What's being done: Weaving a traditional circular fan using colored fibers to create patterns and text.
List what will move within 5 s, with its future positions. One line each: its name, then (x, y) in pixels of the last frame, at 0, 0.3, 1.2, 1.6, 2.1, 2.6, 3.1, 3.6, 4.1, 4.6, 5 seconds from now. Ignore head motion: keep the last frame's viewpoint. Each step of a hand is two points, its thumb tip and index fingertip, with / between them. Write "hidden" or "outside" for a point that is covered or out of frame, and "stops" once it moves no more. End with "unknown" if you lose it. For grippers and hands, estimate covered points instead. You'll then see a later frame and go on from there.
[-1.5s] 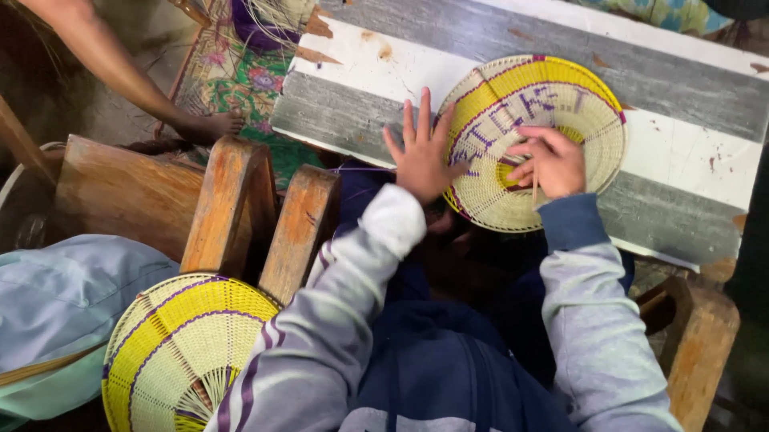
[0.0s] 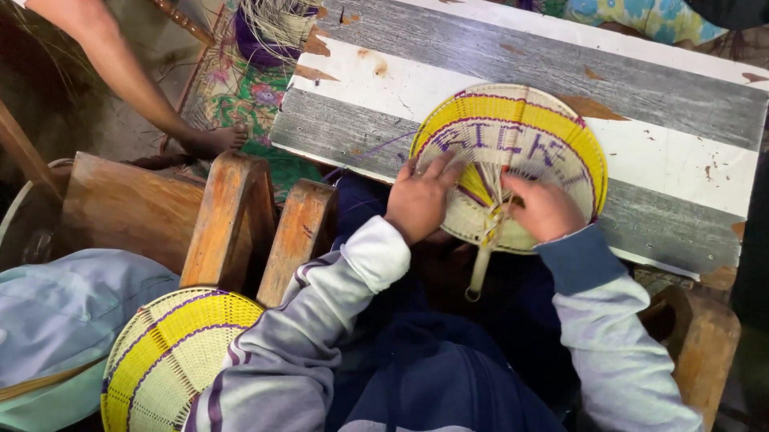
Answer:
round woven fan with purple lettering: (507, 169) (492, 195) (481, 212) (477, 214) (478, 221) stops
thin wooden weaving stick: hidden hidden (541, 123) (538, 130) (489, 107) (483, 116) (476, 120) (451, 108) (465, 99) (464, 103) (475, 100)
left hand: (447, 190)/(461, 163) (469, 207)/(459, 162) (450, 222)/(454, 160) (466, 239)/(463, 189) (453, 268)/(465, 198) stops
right hand: (511, 205)/(498, 177) (480, 219)/(476, 202) (506, 143)/(496, 143) (491, 162)/(496, 158) (453, 151)/(453, 148) (450, 152)/(452, 151) (447, 154)/(449, 150) (443, 155)/(445, 151) (444, 155)/(452, 147) (446, 159)/(453, 149) (451, 151)/(458, 150)

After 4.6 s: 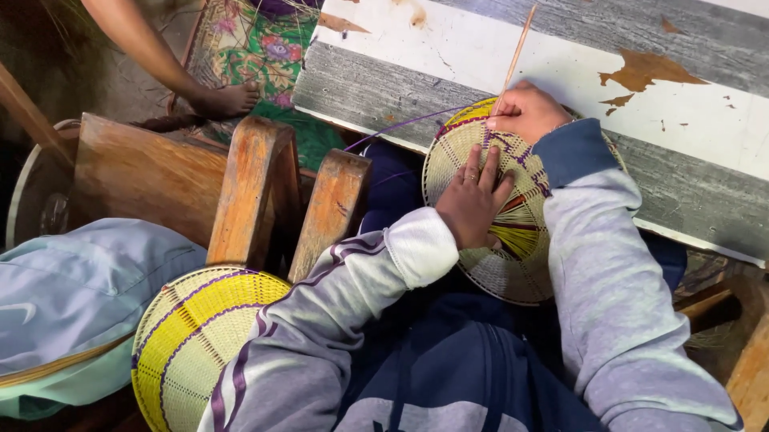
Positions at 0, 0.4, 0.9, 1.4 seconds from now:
thin wooden weaving stick: (514, 60) (530, 57) (543, 65) (511, 63)

